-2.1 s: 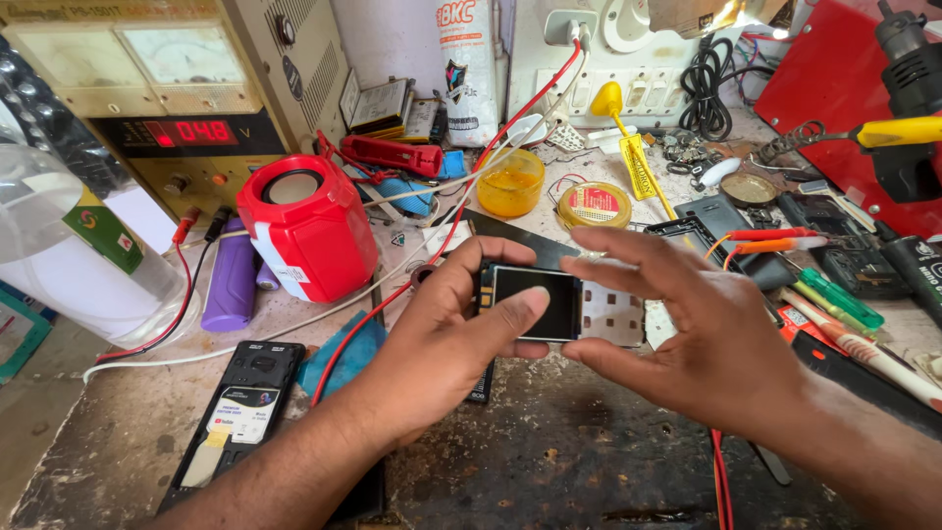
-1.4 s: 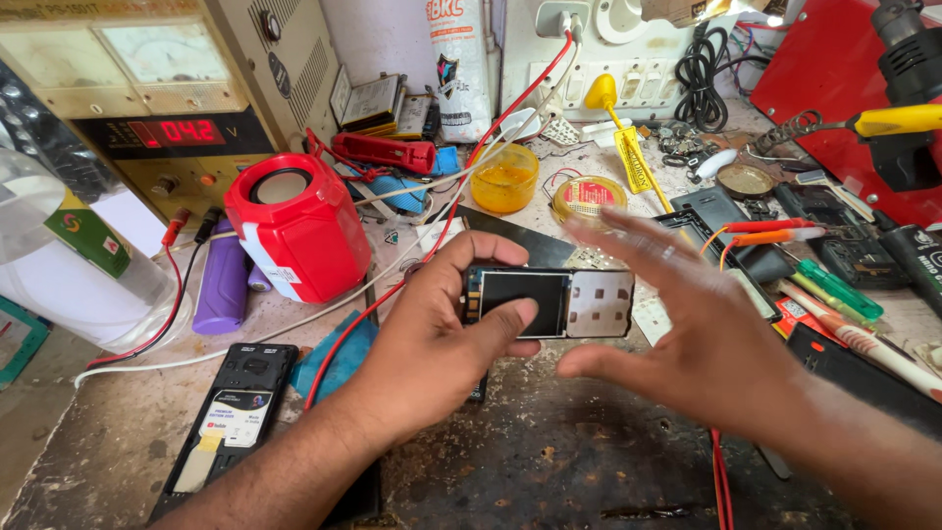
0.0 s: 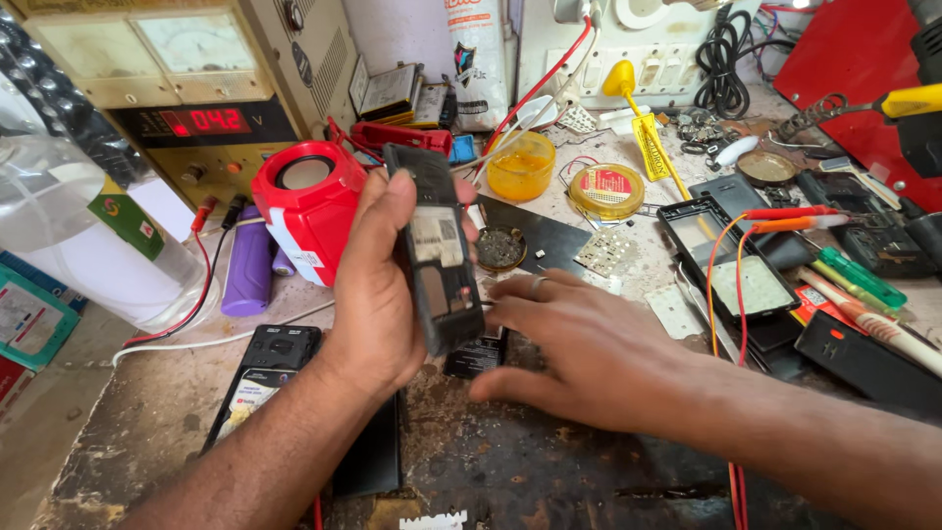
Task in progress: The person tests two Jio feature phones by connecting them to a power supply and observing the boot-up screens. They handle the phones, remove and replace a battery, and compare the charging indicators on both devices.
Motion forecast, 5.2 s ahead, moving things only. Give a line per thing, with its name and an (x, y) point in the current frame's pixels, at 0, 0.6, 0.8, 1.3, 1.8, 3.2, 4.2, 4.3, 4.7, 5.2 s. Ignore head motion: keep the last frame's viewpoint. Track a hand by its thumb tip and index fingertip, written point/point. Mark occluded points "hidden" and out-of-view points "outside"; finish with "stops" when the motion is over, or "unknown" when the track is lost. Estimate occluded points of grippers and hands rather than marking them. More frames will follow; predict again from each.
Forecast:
bare Jio phone with white keypad membrane: (434, 247) (476, 278) (497, 298) (516, 314) (526, 318) (535, 254) (568, 290) (567, 294) (572, 301) (570, 301)
flat black phone battery: (477, 355) (620, 220) (609, 247) (562, 265) (515, 331) hidden hidden hidden hidden hidden
left hand: (394, 179)/(439, 186) (447, 206)/(492, 199) (473, 228)/(511, 221) (494, 237)/(535, 233) (494, 248)/(526, 233) (549, 304)/(538, 239) (565, 333)/(576, 281) (566, 332)/(573, 278) (566, 345)/(577, 276) (566, 342)/(576, 282)
right hand: (474, 393)/(490, 319) (660, 180)/(620, 178) (633, 222)/(595, 181) (606, 257)/(571, 206) (546, 353)/(541, 282) (581, 295)/(541, 243) (594, 318)/(560, 287) (592, 321)/(558, 291) (599, 333)/(568, 294) (602, 330)/(564, 296)

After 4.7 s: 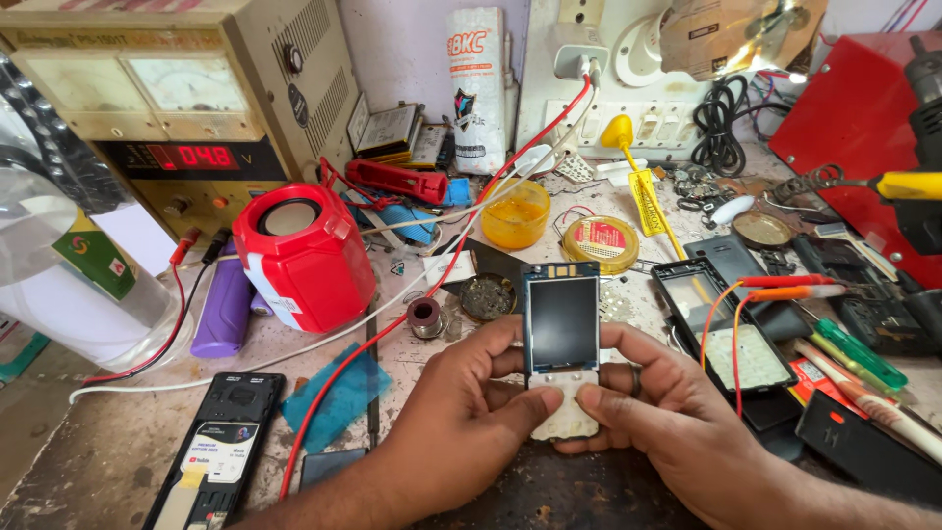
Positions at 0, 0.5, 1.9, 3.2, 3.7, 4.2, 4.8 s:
bare Jio phone with white keypad membrane: (562, 353) (559, 353) (564, 384) (535, 417) (533, 398) stops
left hand: (554, 401)/(568, 327) (554, 398)/(567, 334) (556, 412)/(507, 287) (527, 441)/(486, 315) (557, 518)/(564, 445) (518, 357)/(517, 312) outside
right hand: (588, 388)/(558, 343) (591, 386)/(554, 346) (600, 401)/(575, 341) (589, 434)/(573, 385) (656, 355)/(649, 325) (643, 309)/(639, 288) (609, 436)/(599, 418)

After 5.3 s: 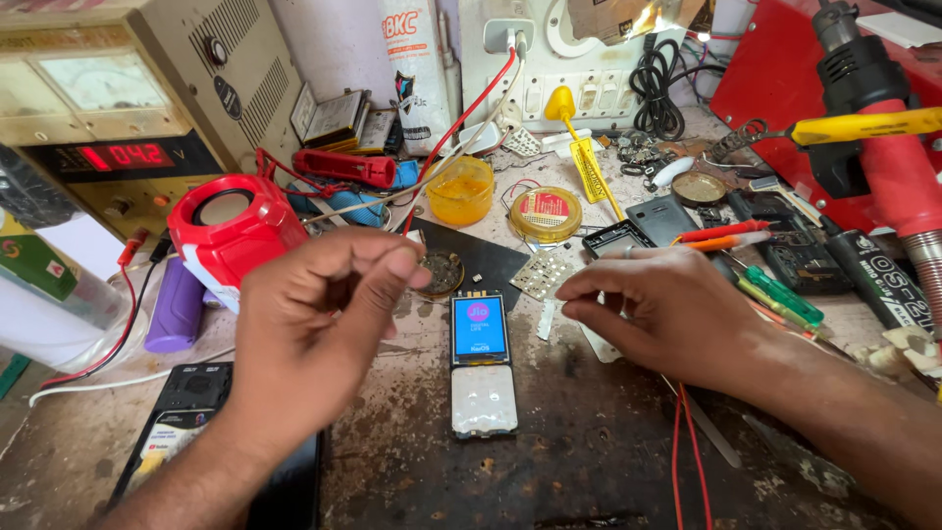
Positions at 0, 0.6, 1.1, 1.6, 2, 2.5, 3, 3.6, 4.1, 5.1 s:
black Jio keypad phone: (177, 427) (177, 427) (162, 397) (410, 193) (428, 218) (421, 206) (467, 252) (485, 265) (496, 279) (468, 250)
black LYF phone battery: (291, 486) (291, 486) (291, 486) (291, 486) (282, 497) (524, 247) (578, 214) (549, 249) (503, 300) hidden
left hand: (402, 267)/(414, 259) (245, 259)/(250, 253) (201, 437)/(117, 372) (440, 191)/(423, 158) (351, 168)/(449, 148) (323, 177)/(417, 114) (368, 221)/(478, 170) (390, 238)/(490, 181) (398, 244)/(505, 196) (483, 262)/(428, 160)
right hand: (571, 312)/(562, 289) (562, 307)/(555, 289) (560, 317)/(552, 295) (424, 465)/(405, 416) outside/(295, 447) (550, 264)/(525, 239) (623, 204)/(574, 174) (565, 284)/(565, 192) (527, 318)/(522, 242) (486, 364)/(500, 228)

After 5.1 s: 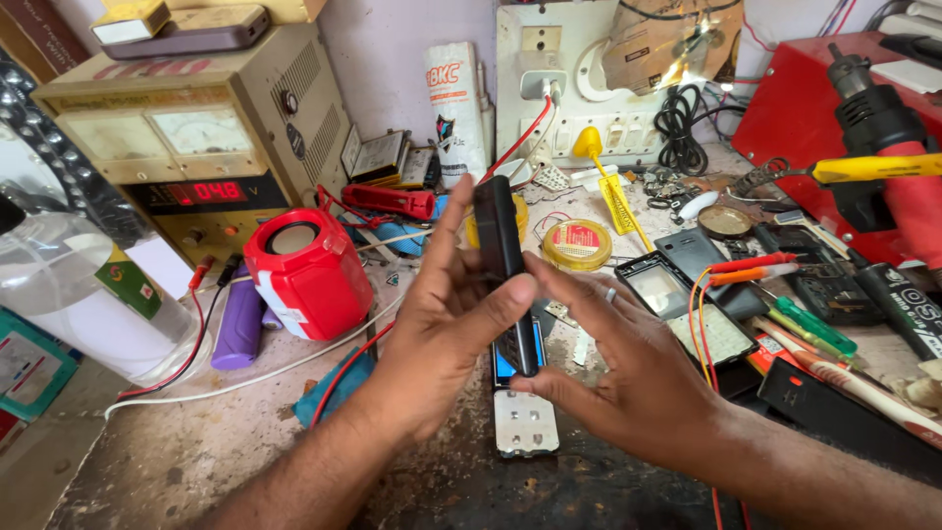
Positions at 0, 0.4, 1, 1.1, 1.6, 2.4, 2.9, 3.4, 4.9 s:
black Jio keypad phone: (508, 277) (430, 253) (382, 224) (351, 215) (396, 254) (435, 377) (449, 252) (486, 267) (473, 267)
red charging cable: (361, 350) (361, 350) (418, 431) (469, 418) (468, 461) (559, 421) (576, 447) (647, 491) (674, 514)
left hand: (519, 288)/(465, 193) (464, 267)/(435, 157) (403, 210)/(392, 194) (360, 197)/(372, 185) (412, 250)/(405, 210) (431, 457)/(496, 370) (449, 240)/(396, 194) (467, 252)/(435, 218) (492, 286)/(405, 216)
right hand: (521, 386)/(536, 257) outside (480, 388)/(471, 376) (535, 271)/(521, 279) (472, 343)/(468, 373) (597, 226)/(553, 245) (570, 279)/(541, 242) (573, 360)/(563, 328) (561, 348)/(551, 342)

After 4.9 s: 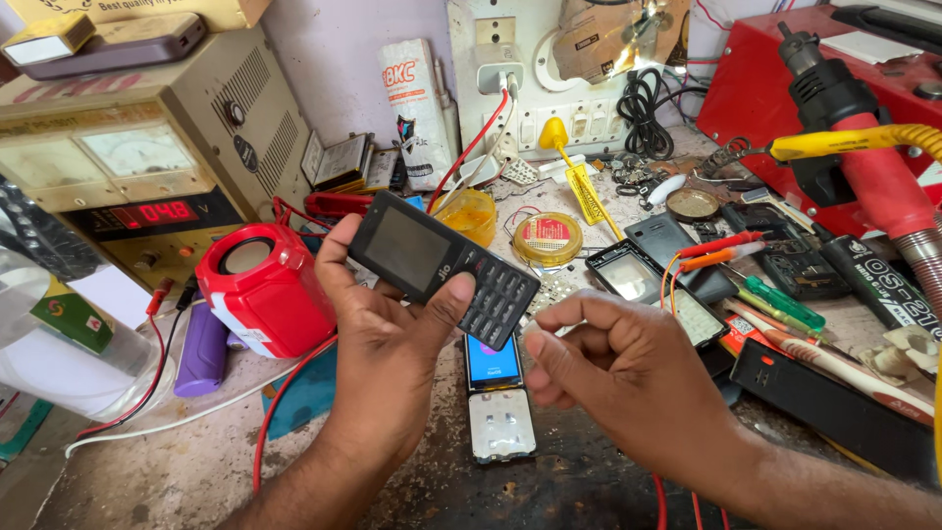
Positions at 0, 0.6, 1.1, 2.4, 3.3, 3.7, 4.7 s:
black Jio keypad phone: (445, 269) (458, 274) (467, 266) (472, 266) (440, 339) (428, 392) (431, 411)
red charging cable: (661, 501) (632, 459) (602, 426) (601, 427) (457, 485) (448, 181) (448, 181)
left hand: (465, 287)/(371, 223) (471, 294)/(390, 206) (456, 297)/(397, 195) (462, 298)/(406, 193) (437, 302)/(435, 252) (431, 331)/(429, 316) (411, 281)/(406, 274)
right hand: (540, 344)/(530, 338) (533, 347)/(525, 362) (536, 345)/(525, 363) (538, 348)/(528, 363) (515, 472)/(498, 392) (509, 477)/(481, 428) (555, 341)/(551, 317)

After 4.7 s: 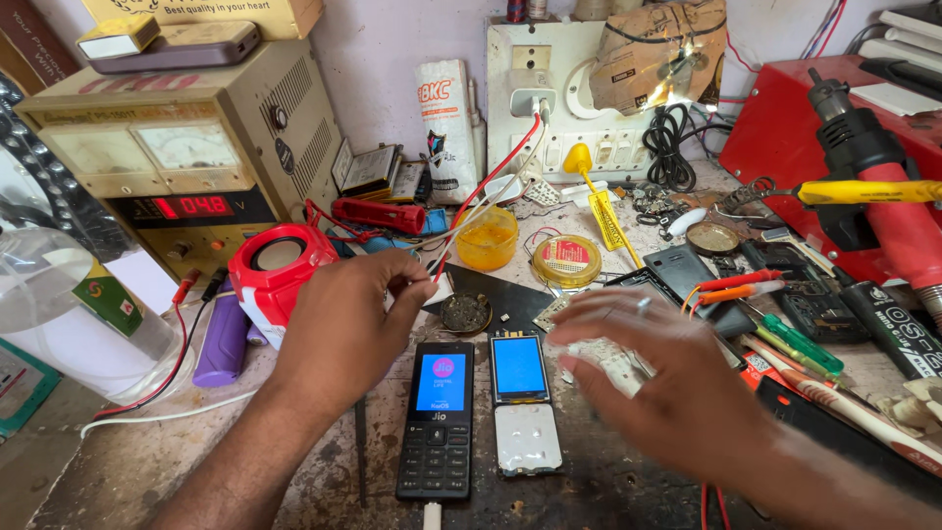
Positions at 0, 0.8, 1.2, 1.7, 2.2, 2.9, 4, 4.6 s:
bare Jio phone with white keypad membrane: (523, 403) (523, 403) (523, 403) (523, 403) (523, 403) (523, 403) (569, 347) (538, 321)
left hand: (428, 292)/(423, 284) (380, 232)/(426, 288) (465, 304)/(474, 297) (560, 456)/(535, 436) (546, 471)/(524, 454) (482, 364)/(459, 390) (536, 350)/(510, 322) (530, 352)/(529, 288)
right hand: (567, 363)/(564, 338) (574, 390)/(561, 368) (575, 377)/(553, 347) (581, 381)/(548, 325) (580, 383)/(547, 334) (516, 464)/(550, 323) (576, 400)/(621, 264) (571, 363)/(570, 280)

